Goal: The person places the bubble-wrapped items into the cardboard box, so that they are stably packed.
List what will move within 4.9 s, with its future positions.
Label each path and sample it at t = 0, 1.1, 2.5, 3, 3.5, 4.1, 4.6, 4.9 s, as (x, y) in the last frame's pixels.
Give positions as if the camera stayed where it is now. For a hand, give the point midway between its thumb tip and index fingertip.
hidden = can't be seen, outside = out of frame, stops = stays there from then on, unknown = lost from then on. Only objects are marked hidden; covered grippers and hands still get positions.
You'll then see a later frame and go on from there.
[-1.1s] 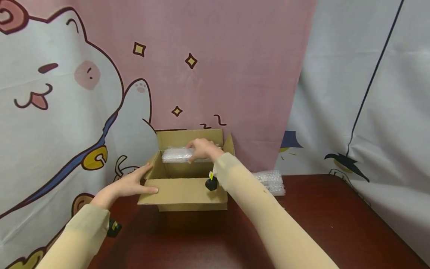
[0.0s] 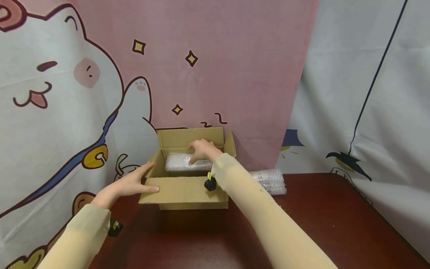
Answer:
clear bubble-wrapped bundle: (190, 162) (196, 171) stops
pink bubble-wrapped bundle: (272, 189) (272, 189) (272, 189) (265, 188) (264, 187) (263, 186) (263, 185) (266, 179)
right hand: (192, 156) (204, 139) (261, 178) (263, 186) (262, 189) (262, 190) (263, 187) (266, 180)

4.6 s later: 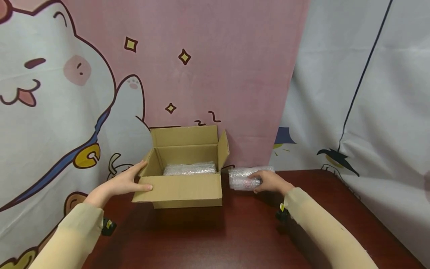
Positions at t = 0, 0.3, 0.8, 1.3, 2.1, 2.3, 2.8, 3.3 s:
pink bubble-wrapped bundle: (253, 183) (255, 177) (262, 162) (261, 145) (259, 128) (257, 127) (244, 120) (219, 120)
right hand: (256, 185) (259, 178) (265, 164) (266, 147) (266, 129) (263, 127) (248, 120) (226, 120)

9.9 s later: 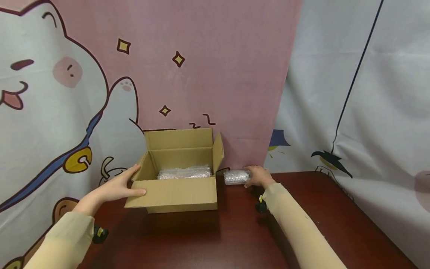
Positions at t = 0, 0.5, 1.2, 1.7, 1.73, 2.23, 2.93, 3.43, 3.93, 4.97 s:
silvery bubble-wrapped bundle: (247, 177) (247, 175) (248, 174) (249, 173) (249, 174) (252, 173) (273, 165) (282, 151) (282, 140) (239, 127)
right hand: (249, 177) (249, 178) (249, 177) (250, 178) (250, 178) (254, 171) (265, 155) (270, 144) (271, 135) (238, 124)

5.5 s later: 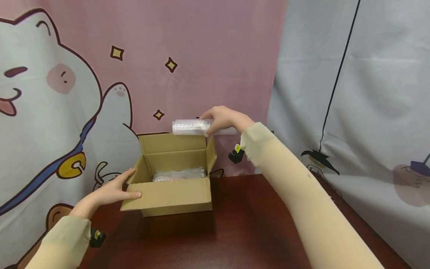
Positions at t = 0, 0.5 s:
silvery bubble-wrapped bundle: (202, 127) (182, 138)
right hand: (207, 127) (187, 137)

